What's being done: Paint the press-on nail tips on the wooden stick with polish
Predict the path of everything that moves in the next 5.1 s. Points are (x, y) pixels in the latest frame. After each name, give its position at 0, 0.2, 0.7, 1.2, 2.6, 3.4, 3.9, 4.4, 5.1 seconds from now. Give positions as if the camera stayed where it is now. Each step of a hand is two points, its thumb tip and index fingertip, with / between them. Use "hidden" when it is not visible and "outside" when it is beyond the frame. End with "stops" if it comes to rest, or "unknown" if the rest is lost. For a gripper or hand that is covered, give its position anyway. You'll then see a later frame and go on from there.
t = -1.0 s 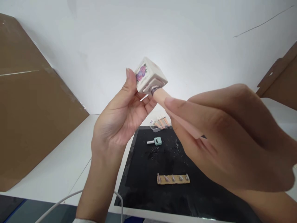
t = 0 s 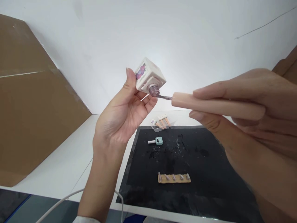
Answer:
white square nail polish bottle: (150, 76) (149, 78) (148, 124) (152, 148) (154, 155) stops
pink-handled polish brush: hidden (228, 106) (201, 122) (193, 130) (186, 144) stops
left hand: (131, 67)/(147, 70) (130, 68)/(147, 71) (146, 124)/(145, 117) (151, 147)/(152, 142) (152, 156)/(156, 151) (150, 154)/(152, 151) (150, 157)/(157, 147) (149, 159)/(158, 149) (145, 176)/(153, 162)

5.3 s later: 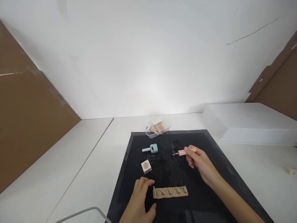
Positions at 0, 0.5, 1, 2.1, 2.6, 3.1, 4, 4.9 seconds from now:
pink-handled polish brush: (184, 152) (184, 149) (190, 147) (189, 153) (187, 156) (187, 157) (187, 160) (188, 158)
wooden stick with press-on nail tips: (170, 193) (171, 177) (175, 160) (160, 162) (163, 164) (166, 167) (168, 169) (169, 171)
left hand: (149, 203)/(155, 183) (160, 184)/(160, 182) (171, 161)/(166, 155) (172, 163)/(169, 165) (173, 164)/(171, 167) (177, 169)/(175, 170) (179, 171)/(177, 173) (181, 177)/(175, 175)
right hand: (184, 146)/(191, 159) (186, 148)/(182, 150) (190, 148)/(187, 142) (192, 149)/(186, 154) (188, 153)/(187, 156) (184, 156)/(185, 160) (183, 159)/(186, 165) (185, 157)/(187, 164)

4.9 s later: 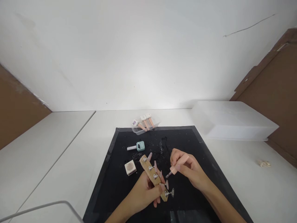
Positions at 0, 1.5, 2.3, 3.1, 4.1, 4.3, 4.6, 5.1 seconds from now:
pink-handled polish brush: (178, 165) (178, 166) (178, 165) (179, 164) (175, 170) (177, 171) (177, 166) (178, 167)
left hand: (168, 186)/(162, 182) (157, 180)/(156, 180) (160, 182)/(159, 182) (166, 188)/(162, 186) (167, 190)/(160, 183) stops
right hand: (174, 165)/(176, 173) (177, 169)/(172, 167) (176, 166)/(174, 171) (175, 167)/(176, 172) (172, 169)/(177, 180) (172, 171)/(178, 181) (172, 166)/(177, 177) (174, 168)/(179, 178)

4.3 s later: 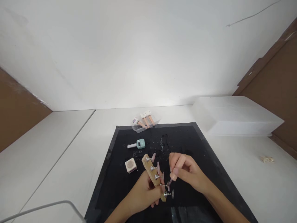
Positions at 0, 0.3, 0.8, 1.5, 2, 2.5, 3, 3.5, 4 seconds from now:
pink-handled polish brush: (177, 169) (177, 164) (178, 165) (177, 158) (178, 160) (174, 174) (178, 172) (181, 171) (178, 174)
wooden stick with press-on nail tips: (155, 177) (154, 177) (155, 178) (152, 177) (147, 172) (147, 173) (144, 173) (141, 172) (140, 172)
left hand: (166, 190)/(160, 182) (165, 189)/(160, 181) (166, 189)/(160, 182) (163, 183)/(160, 182) (161, 191)/(154, 176) (157, 191)/(152, 180) (159, 192)/(151, 181) (161, 183)/(152, 179) (160, 180)/(153, 178)
right hand: (172, 169)/(178, 179) (171, 164)/(177, 175) (173, 166)/(179, 176) (176, 158)/(175, 165) (178, 162)/(172, 160) (175, 175)/(165, 172) (176, 175)/(170, 175) (174, 176)/(176, 177) (169, 181)/(169, 183)

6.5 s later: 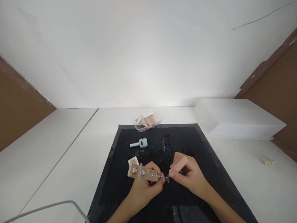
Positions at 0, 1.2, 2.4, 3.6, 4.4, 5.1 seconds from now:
pink-handled polish brush: (177, 167) (184, 158) (183, 175) (185, 174) stops
wooden stick with press-on nail tips: (147, 173) (147, 170) (151, 167) (150, 167) (151, 168) (151, 169)
left hand: (165, 178)/(159, 179) (166, 180)/(157, 178) (162, 181)/(158, 174) (162, 182)/(157, 175) (168, 186)/(159, 177) (170, 189)/(161, 180)
right hand: (170, 170)/(175, 175) (176, 162)/(176, 167) (181, 181)/(171, 179) (180, 177)/(174, 179) (177, 171)/(174, 183) (179, 168)/(177, 182)

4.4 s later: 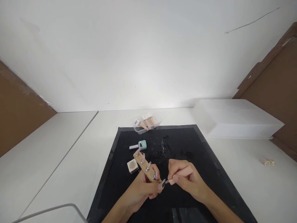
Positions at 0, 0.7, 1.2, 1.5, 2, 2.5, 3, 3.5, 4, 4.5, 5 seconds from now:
pink-handled polish brush: (179, 176) (180, 175) (177, 174) (179, 172) (180, 171) (180, 171) (177, 165) (174, 167) (176, 166) (177, 168) (176, 171)
wooden stick with press-on nail tips: (148, 171) (149, 172) (149, 172) (150, 172) (149, 172) (148, 172) (149, 174) (152, 178) stops
left hand: (164, 188)/(156, 180) (166, 191)/(158, 183) (167, 193)/(159, 184) (167, 193)/(159, 183) (167, 193)/(159, 184) (166, 191)/(157, 182) (166, 194)/(159, 184) (163, 185)/(162, 184) (163, 180)/(162, 184) stops
right hand: (172, 174)/(170, 185) (174, 171)/(173, 184) (171, 168)/(171, 182) (172, 167)/(170, 179) (174, 165)/(171, 176) (172, 165)/(171, 178) (173, 161)/(170, 165) (170, 166)/(169, 172) (173, 164)/(171, 169) (173, 165)/(171, 170) (172, 165)/(171, 171)

